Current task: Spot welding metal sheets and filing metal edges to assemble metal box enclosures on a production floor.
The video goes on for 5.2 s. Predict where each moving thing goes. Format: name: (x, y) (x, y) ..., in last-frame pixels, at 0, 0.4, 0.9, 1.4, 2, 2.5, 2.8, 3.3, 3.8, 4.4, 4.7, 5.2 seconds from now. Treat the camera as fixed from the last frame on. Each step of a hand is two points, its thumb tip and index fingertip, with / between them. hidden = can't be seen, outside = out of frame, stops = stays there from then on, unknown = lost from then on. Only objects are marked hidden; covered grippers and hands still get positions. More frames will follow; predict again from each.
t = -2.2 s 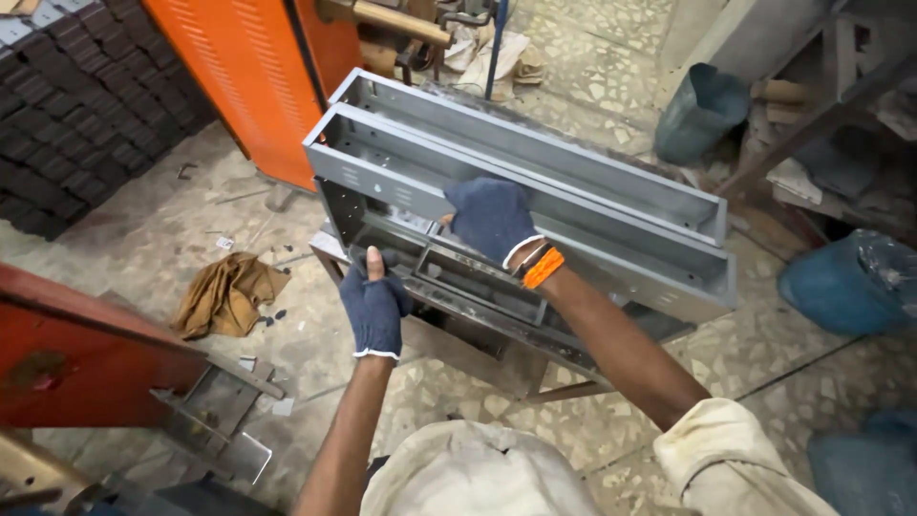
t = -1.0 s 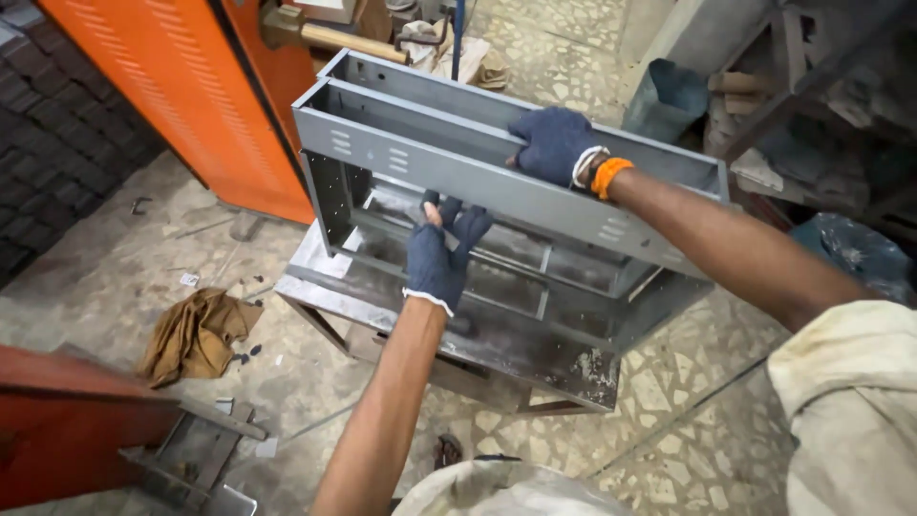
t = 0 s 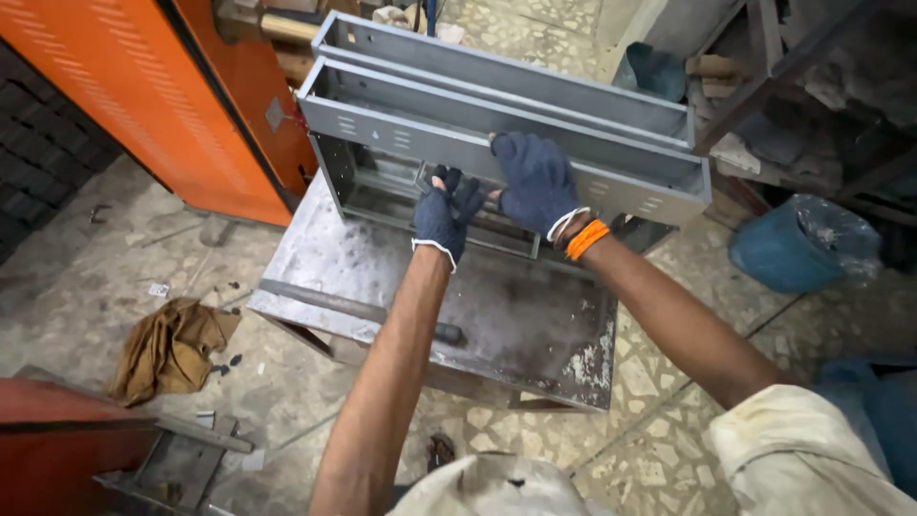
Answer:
grey sheet-metal enclosure frame with vents: (494, 183) (501, 177) (498, 178) (500, 174) (497, 163) (503, 162) (501, 160) (499, 159) (506, 157) (500, 141) stops
flat metal file with black handle: (362, 311) (362, 311) (362, 311) (362, 311) (362, 311) (362, 311) (362, 311) (362, 311) (362, 311) (362, 311) (364, 301) (349, 328)
left hand: (431, 177)/(445, 162) (421, 186)/(412, 165) (469, 153)/(492, 82) (470, 150)/(500, 99) (472, 140)/(499, 85) (468, 134)/(493, 89) (480, 124)/(492, 84) (475, 121)/(490, 81) (475, 126)/(490, 81) (372, 268)/(370, 242) (312, 365)/(327, 371) outside
right hand: (485, 196)/(495, 145) (483, 225)/(471, 209) (485, 248)/(492, 194) (483, 251)/(492, 194) (485, 235)/(487, 187) (497, 214)/(493, 185) (499, 227)/(492, 195) (492, 227)/(488, 187) (495, 223)/(490, 188) (448, 285)/(459, 263) (417, 325)/(418, 308) (398, 364)/(398, 341)

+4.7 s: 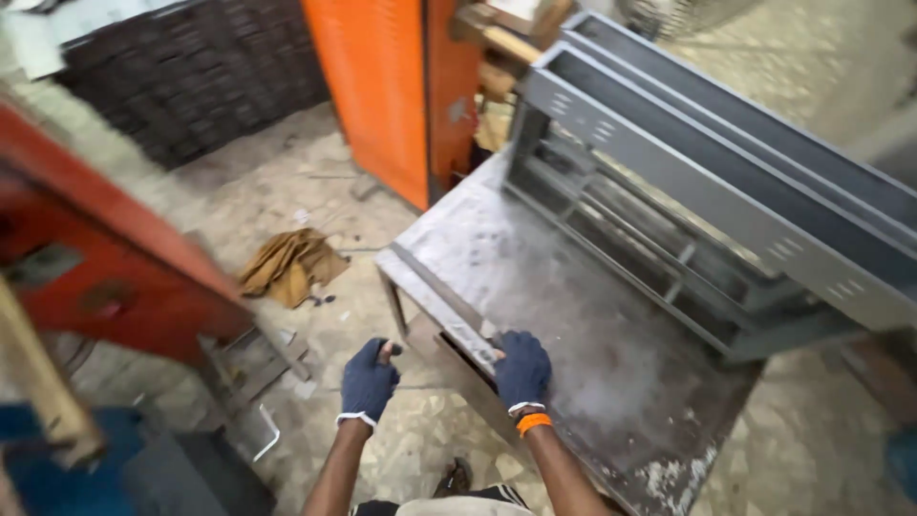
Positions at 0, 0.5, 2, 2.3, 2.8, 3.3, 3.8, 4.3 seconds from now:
flat metal file with black handle: (461, 312) (426, 342) outside outside outside outside outside outside
left hand: (391, 344)/(399, 355) (228, 505)/(226, 515) outside outside outside outside outside outside
right hand: (492, 354)/(501, 339) (461, 381)/(469, 360) (234, 493)/(210, 461) outside outside outside outside/(165, 512) (246, 499)/(228, 469)

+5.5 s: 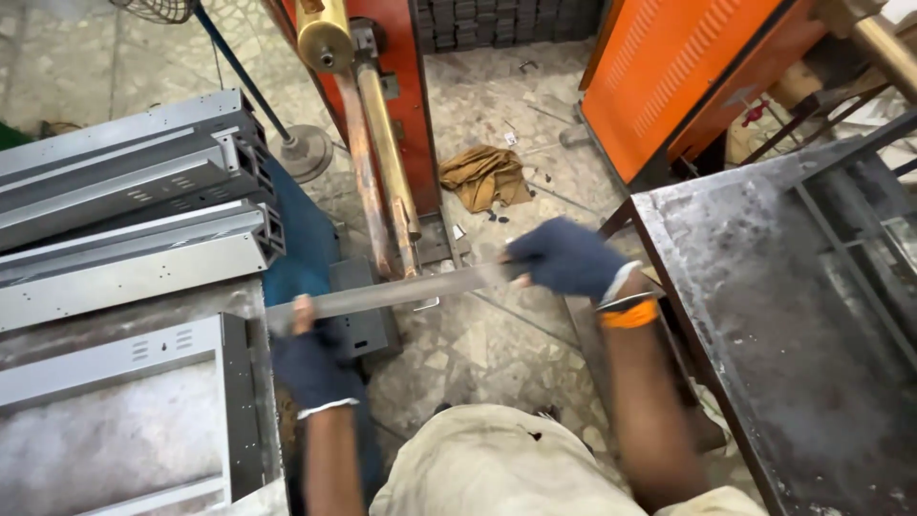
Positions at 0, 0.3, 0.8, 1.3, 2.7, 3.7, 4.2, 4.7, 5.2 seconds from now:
flat metal file with black handle: (427, 287) (364, 321) (348, 307) (348, 285) (385, 270) (377, 321) (617, 305) (683, 249) (672, 248)
left hand: (302, 298)/(308, 324) (226, 339)/(235, 351) (218, 320)/(229, 327) (204, 308)/(218, 329) (254, 287)/(256, 307) (258, 318)/(264, 340) (508, 331)/(516, 322) (598, 312)/(598, 324) (510, 315)/(519, 324)
right hand: (517, 282)/(502, 259) (451, 316)/(441, 294) (447, 300)/(441, 277) (455, 273)/(450, 252) (485, 243)/(493, 222) (466, 334)/(475, 293) (641, 349)/(659, 340) (691, 285)/(702, 284) (680, 289)/(686, 278)

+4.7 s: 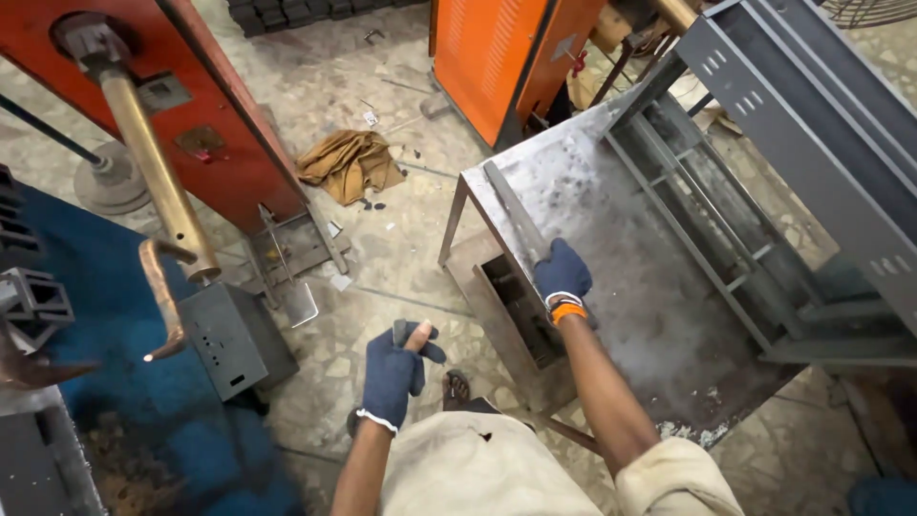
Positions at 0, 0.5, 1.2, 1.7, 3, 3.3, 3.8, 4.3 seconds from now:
flat metal file with black handle: (526, 226) (519, 226) (542, 251) stops
light grey sheet-metal enclosure frame: (36, 466) (36, 466) (36, 466) outside (308, 464) (370, 431) (285, 477) (203, 448)
left hand: (424, 327)/(432, 337) (339, 351)/(357, 355) (71, 493)/(108, 494) (80, 496)/(68, 506) (371, 377)/(381, 384) (376, 390)/(400, 394) (325, 444)/(366, 449) (262, 435)/(304, 438)
right hand: (540, 261)/(551, 257) (534, 265)/(538, 253) (339, 407)/(328, 371) (334, 453)/(336, 427) (397, 342)/(372, 346) (391, 363)/(371, 342) (339, 404)/(318, 375) (268, 371)/(278, 322)

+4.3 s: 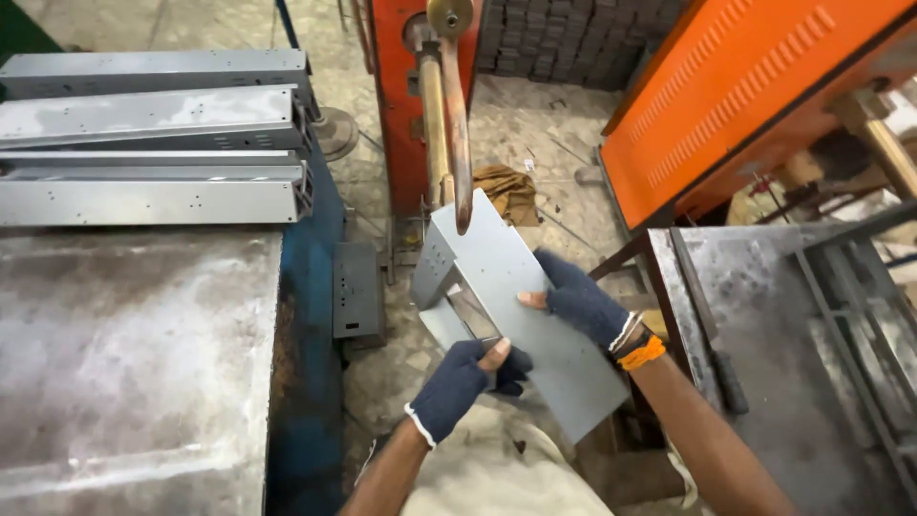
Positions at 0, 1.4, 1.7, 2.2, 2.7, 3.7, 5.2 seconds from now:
light grey sheet-metal enclosure frame: (513, 318) (509, 312) (508, 307) (512, 308) (509, 301) (524, 318) (536, 322)
left hand: (503, 342)/(523, 363) (420, 246)/(419, 232) (427, 232)/(425, 215) (438, 218)/(449, 202) (452, 271)/(440, 209) (469, 251)/(444, 217) (477, 260)/(445, 227)
right hand: (518, 296)/(518, 265) (491, 321)/(521, 231) (489, 318)/(523, 230) (491, 320)/(519, 229) (495, 316)/(521, 226) (474, 295)/(505, 219) (480, 303)/(502, 226)

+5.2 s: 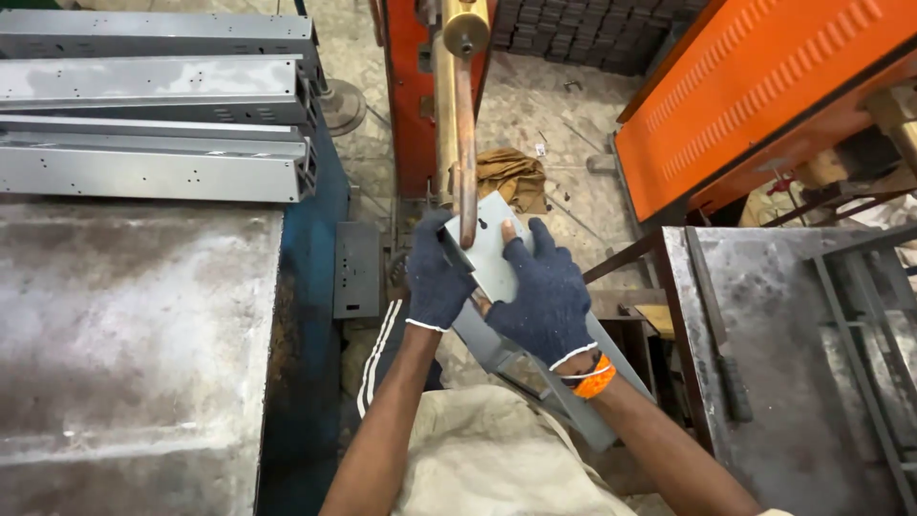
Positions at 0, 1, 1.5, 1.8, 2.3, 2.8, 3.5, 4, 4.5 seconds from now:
right hand: (481, 300)/(508, 221) (485, 306)/(511, 218) (479, 303)/(521, 215) stops

